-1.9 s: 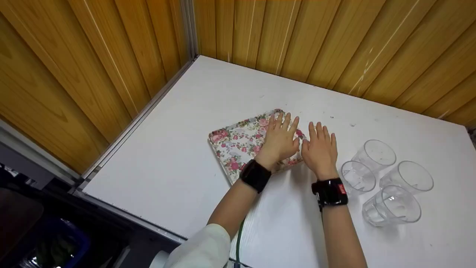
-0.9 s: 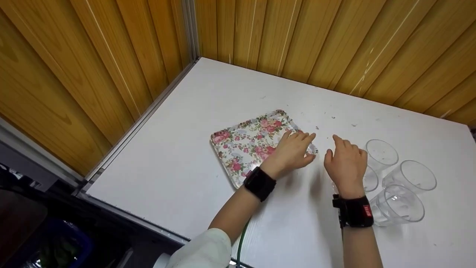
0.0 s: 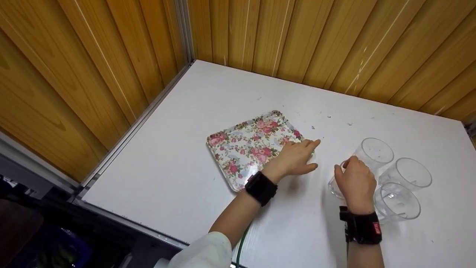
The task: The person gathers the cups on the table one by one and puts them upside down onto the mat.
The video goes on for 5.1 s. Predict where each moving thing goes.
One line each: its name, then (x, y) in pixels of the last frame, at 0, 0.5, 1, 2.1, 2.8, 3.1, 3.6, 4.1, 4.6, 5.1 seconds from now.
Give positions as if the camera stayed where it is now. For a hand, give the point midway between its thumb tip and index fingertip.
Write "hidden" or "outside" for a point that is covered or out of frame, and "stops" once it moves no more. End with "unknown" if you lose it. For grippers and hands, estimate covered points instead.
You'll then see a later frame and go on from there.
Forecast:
clear plastic cup: (349, 180) (349, 179) (333, 172) (324, 148) (323, 142) (321, 141) (320, 140) (317, 139) stops
left hand: (323, 155) (323, 156) (320, 153) (311, 145) (310, 143) (310, 142) (310, 142) (309, 141) (307, 140) (306, 138)
right hand: (345, 170) (344, 176) (343, 167) (336, 145) (336, 139) (334, 139) stops

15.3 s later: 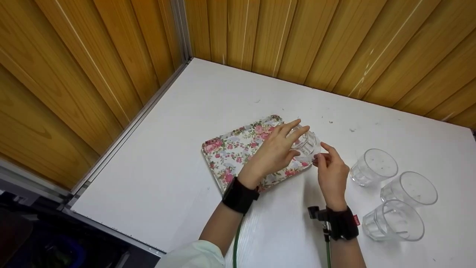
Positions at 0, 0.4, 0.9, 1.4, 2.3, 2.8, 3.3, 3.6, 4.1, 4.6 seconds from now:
right hand: (324, 150) (324, 150) (323, 151) (322, 151) (321, 152) (319, 153) (317, 154) (316, 154) stops

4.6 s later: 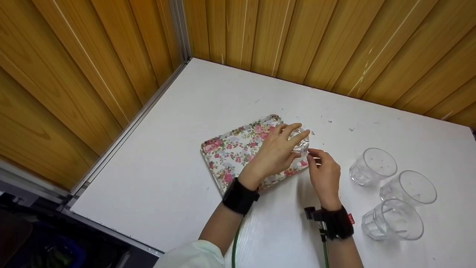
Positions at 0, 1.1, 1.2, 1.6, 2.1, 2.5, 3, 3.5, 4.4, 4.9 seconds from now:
clear plastic cup: (296, 144) (294, 142) (293, 142) (290, 141) (286, 139) (285, 138) (282, 137) (281, 137) (278, 136) (276, 136)
left hand: (309, 146) (307, 145) (306, 145) (303, 144) (301, 143) (300, 144) (297, 144) (295, 144) (292, 143) (291, 143)
right hand: (313, 155) (312, 155) (313, 155) (317, 156) (319, 156) (321, 156) (322, 157) (324, 158) (329, 158) (330, 159)

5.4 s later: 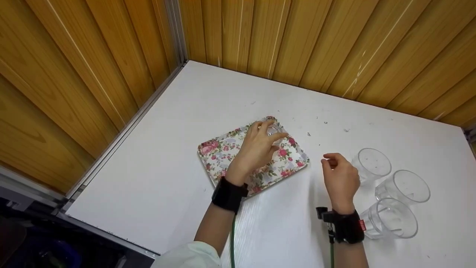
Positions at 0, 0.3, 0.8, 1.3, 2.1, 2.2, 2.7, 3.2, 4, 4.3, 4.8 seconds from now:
clear plastic cup: (271, 137) (271, 137) (269, 137) (267, 137) (264, 137) (263, 137) (261, 137) (260, 136) (257, 135) stops
left hand: (287, 143) (286, 143) (284, 144) (282, 144) (279, 144) (279, 144) (277, 144) (275, 143) (272, 142) unknown
right hand: (329, 160) (330, 160) (337, 162) (339, 162) (341, 163) (341, 163) (344, 164) (345, 166) (348, 167) (350, 168) (354, 169)

